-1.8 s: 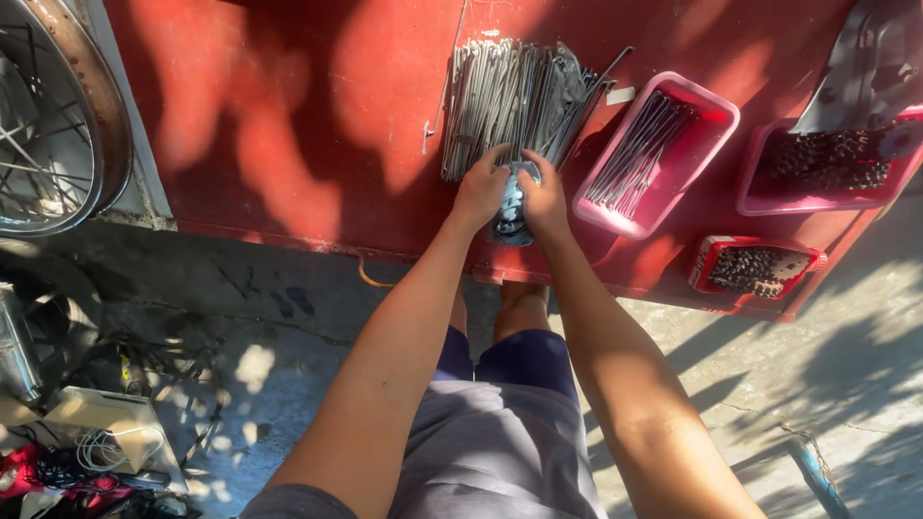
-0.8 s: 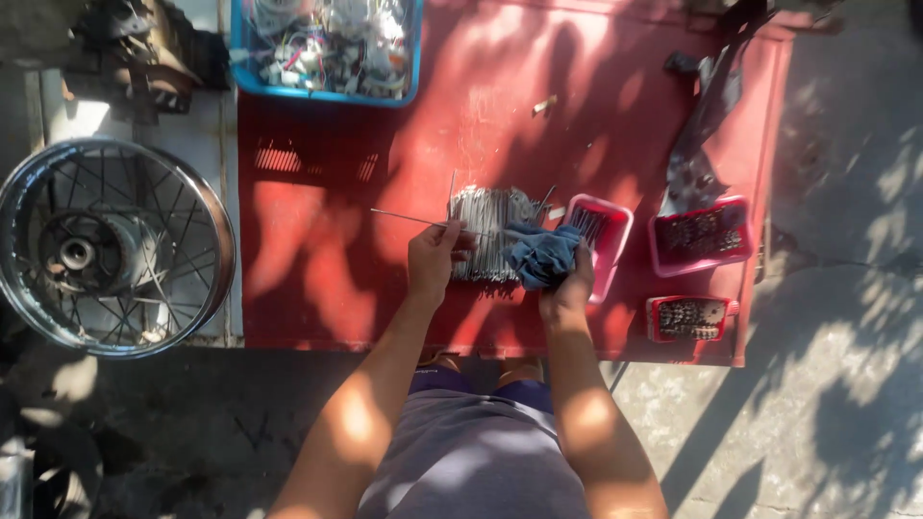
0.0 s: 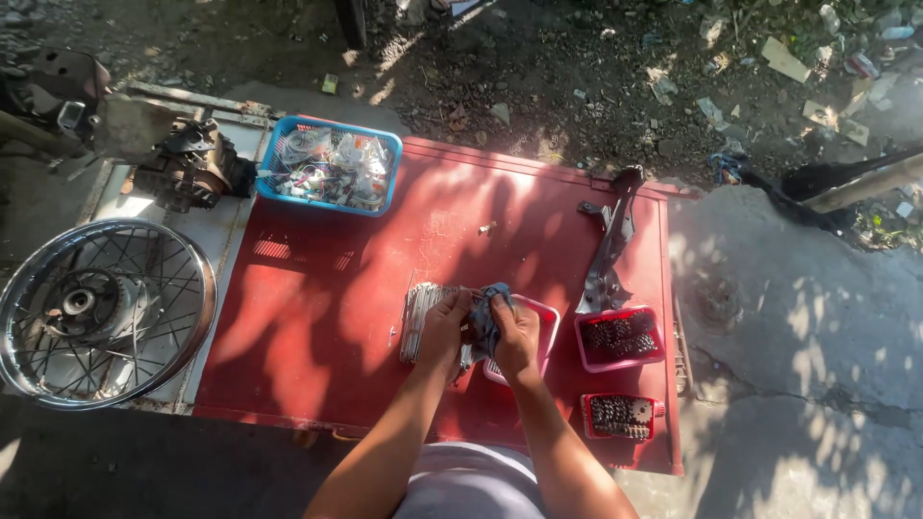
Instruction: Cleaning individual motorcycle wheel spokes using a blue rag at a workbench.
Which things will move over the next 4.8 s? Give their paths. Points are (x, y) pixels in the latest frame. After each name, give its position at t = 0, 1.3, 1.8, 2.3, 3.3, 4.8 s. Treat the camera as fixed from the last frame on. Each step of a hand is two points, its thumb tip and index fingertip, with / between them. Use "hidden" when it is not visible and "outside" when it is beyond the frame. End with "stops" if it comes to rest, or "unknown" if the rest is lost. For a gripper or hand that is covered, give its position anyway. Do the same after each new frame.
blue rag: (487, 317) (475, 336) (469, 323) (452, 371) (476, 317) (549, 322)
metal wheel spoke: hidden hidden hidden (414, 269) hidden (563, 319)
left hand: (468, 290)/(481, 296) (444, 288)/(461, 305) (445, 289)/(455, 288) (441, 285)/(453, 295) (474, 314)/(479, 303) (517, 363)/(524, 377)
right hand: (496, 298)/(491, 325) (484, 286)/(476, 305) (485, 275)/(471, 289) (426, 329)/(440, 353) (473, 285)/(466, 303) (584, 308)/(563, 304)

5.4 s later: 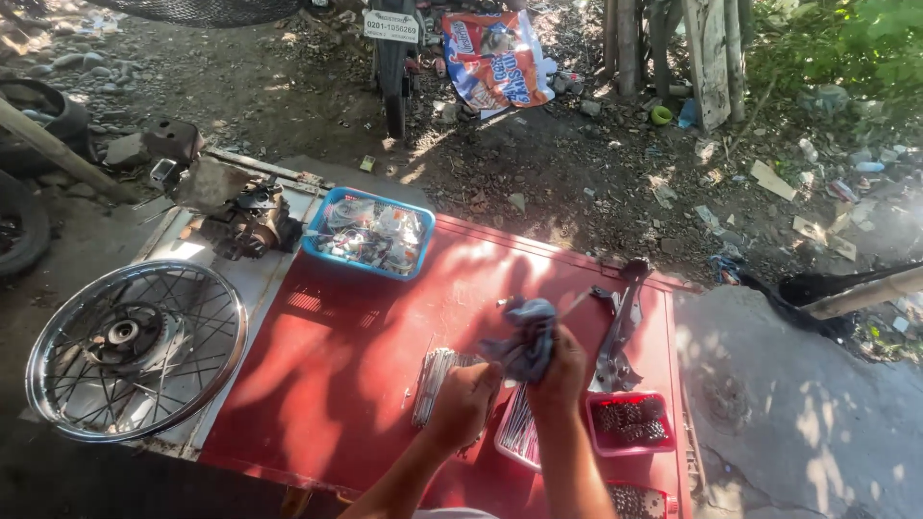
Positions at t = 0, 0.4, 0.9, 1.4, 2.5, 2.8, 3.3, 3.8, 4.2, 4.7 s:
blue rag: (525, 339) (524, 342) (541, 339) (533, 341) (480, 365) (531, 353) (500, 362) (560, 349) (584, 341) (536, 349)
metal wheel spoke: (545, 326) (536, 343) (511, 354) (498, 358) (541, 336) (554, 330) (517, 329) (576, 342) (568, 350) hidden
left hand: (497, 366)/(484, 402) (491, 362)/(481, 398) (456, 365)/(441, 396) (449, 363)/(427, 391) (474, 363)/(480, 383) (492, 374)/(482, 398) (505, 345)/(496, 373) (527, 370)/(509, 390) (522, 362)/(499, 386) (521, 354)/(509, 388)
right hand: (556, 327)/(540, 326) (554, 328)/(540, 322) (579, 332)/(561, 323) (566, 336)/(551, 326) (501, 356)/(496, 352) (560, 343)/(545, 348) (516, 349)/(493, 344) (575, 348)/(571, 334) (620, 320)/(608, 341) (570, 332)/(552, 338)

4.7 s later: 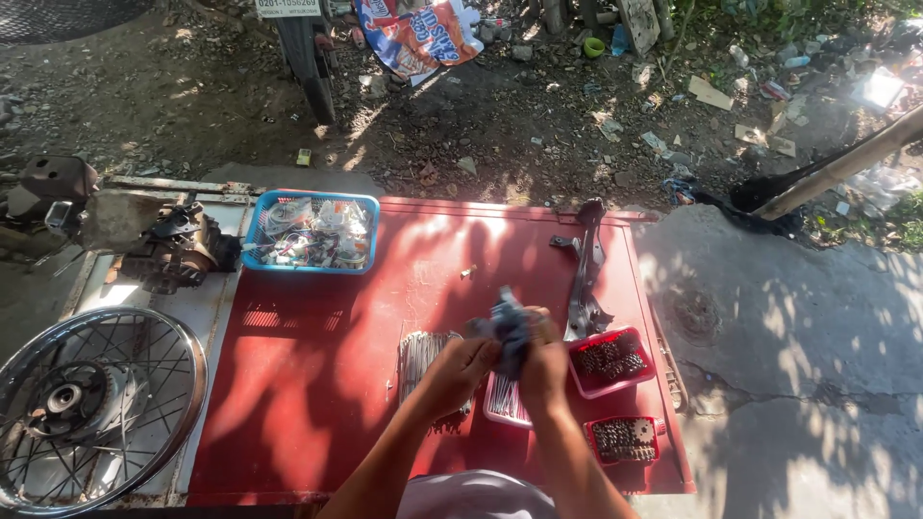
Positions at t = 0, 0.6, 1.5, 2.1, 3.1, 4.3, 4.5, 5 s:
blue rag: (506, 333) (520, 334) (529, 331) (549, 325) (454, 376) (434, 390) (443, 389) (479, 375)
metal wheel spoke: hidden hidden (506, 340) (474, 337) (392, 384) (378, 386) hidden hidden
left hand: (491, 345)/(486, 381) (487, 355)/(494, 363) (484, 363)/(484, 367) (467, 336)/(470, 351) (433, 372)/(431, 365) (420, 380)/(417, 375) (421, 367)/(425, 381) (457, 361)/(454, 375)
right hand: (537, 309)/(520, 318) (551, 306)/(534, 314) (529, 316)/(523, 322) (580, 305)/(581, 297) (453, 355)/(461, 381) (432, 364)/(440, 394) (441, 364)/(450, 391) (481, 349)/(487, 374)

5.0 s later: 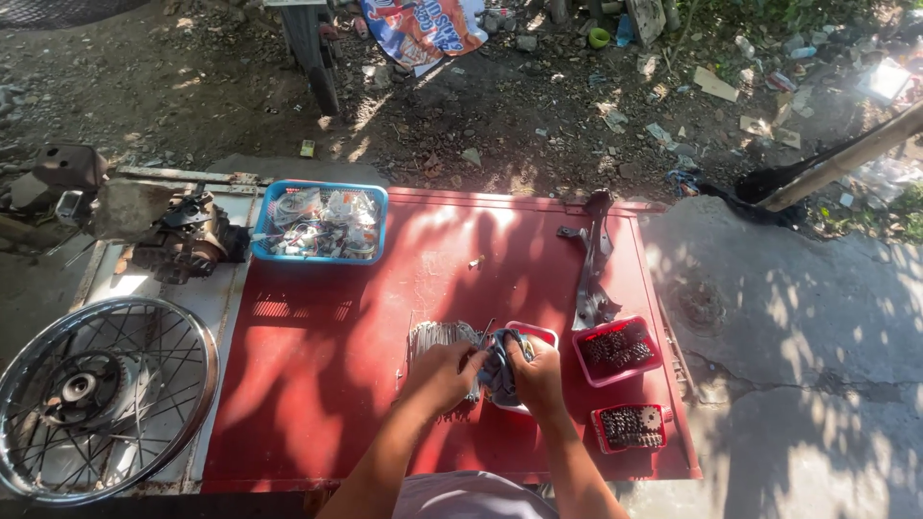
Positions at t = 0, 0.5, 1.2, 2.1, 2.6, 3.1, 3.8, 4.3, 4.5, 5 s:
blue rag: (500, 365) (501, 356) (468, 370) (478, 380) (508, 377) (564, 358) (526, 367) (508, 391) (504, 395) (484, 373)
metal wheel spoke: hidden hidden hidden (413, 383) (469, 362) (524, 342) (521, 319) (510, 349) (501, 348) hidden
left hand: (479, 352)/(476, 365) (468, 344)/(471, 351) (446, 362)/(444, 374) (457, 377)/(457, 370) (479, 380)/(482, 380) (510, 347)/(512, 348) (524, 318)/(531, 325) (513, 362)/(510, 360) (501, 369)/(501, 367) (473, 372)/(475, 373)
right hand: (501, 340)/(508, 364) (506, 341)/(508, 338) (469, 372)/(466, 360) (484, 381)/(481, 377) (512, 360)/(519, 365) (584, 355)/(581, 334) (521, 332)/(516, 343) (501, 386)/(502, 391) (501, 379)/(506, 387) (472, 353)/(476, 356)

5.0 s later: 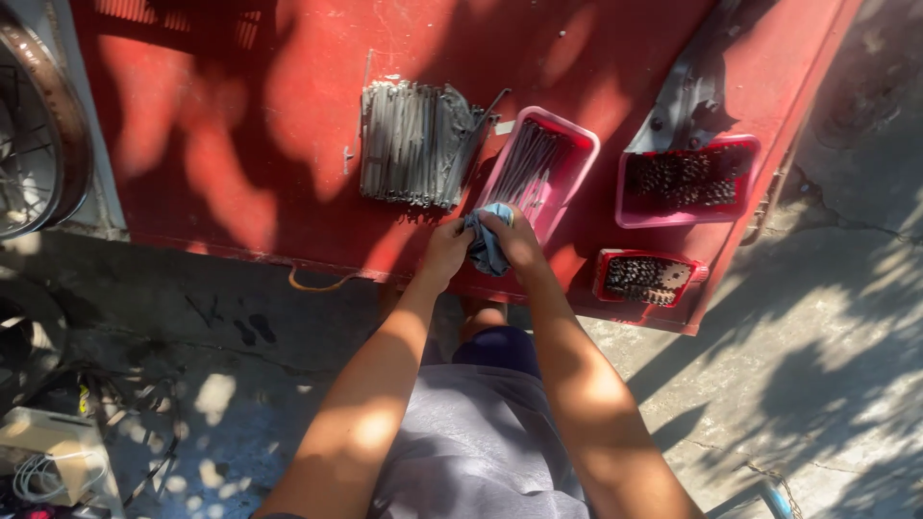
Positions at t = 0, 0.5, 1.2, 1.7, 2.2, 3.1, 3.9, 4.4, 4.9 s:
blue rag: (487, 238) (448, 229) (441, 228) (442, 261) (443, 305) (402, 389) (429, 324) (430, 243) (483, 170)
metal wheel spoke: hidden hidden hidden hidden hidden (435, 157) (469, 71) stops
left hand: (472, 229)/(478, 224) (432, 201)/(437, 190) (434, 194)/(433, 196) (437, 224)/(429, 228) (424, 257)/(426, 258) (425, 297)/(435, 295) (403, 295)/(415, 272) (405, 197)/(415, 196) (439, 103)/(448, 100)
right hand: (474, 214)/(482, 209) (447, 222)/(448, 206) (436, 216)/(441, 204) (437, 245)/(442, 236) (430, 296)/(432, 283) (380, 371)/(373, 347) (423, 310)/(427, 274) (427, 230)/(433, 209) (479, 137)/(486, 158)

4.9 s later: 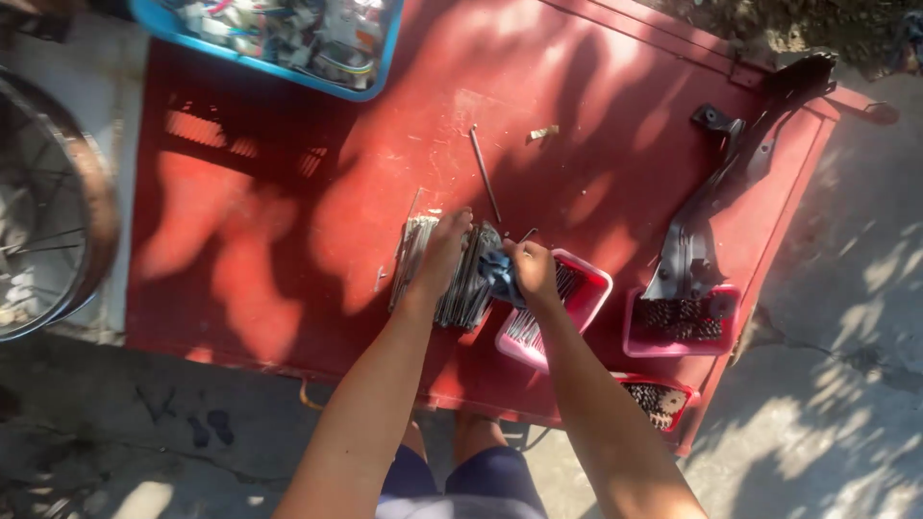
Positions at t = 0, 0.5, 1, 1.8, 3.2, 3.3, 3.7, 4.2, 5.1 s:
blue rag: (499, 270) (495, 244) (486, 261) (508, 324) (513, 462) (560, 401) (575, 461) (527, 427) (503, 434)
metal wheel spoke: (486, 177) (487, 176) (507, 191) hidden (491, 430) (502, 426) (514, 386) (470, 298) (496, 281)
left hand: (466, 211)/(470, 206) (494, 180)/(483, 181) (503, 206)/(499, 208) (466, 360)/(489, 357) outside outside (448, 477)/(522, 483) outside/(498, 493) (491, 445)/(536, 401)
right hand: (498, 241)/(501, 259) (506, 214)/(504, 205) (483, 219)/(480, 223) (545, 312)/(521, 309) (546, 438)/(508, 431) (619, 387)/(579, 388) (633, 434)/(583, 420) (577, 402)/(549, 408) (528, 408)/(495, 404)

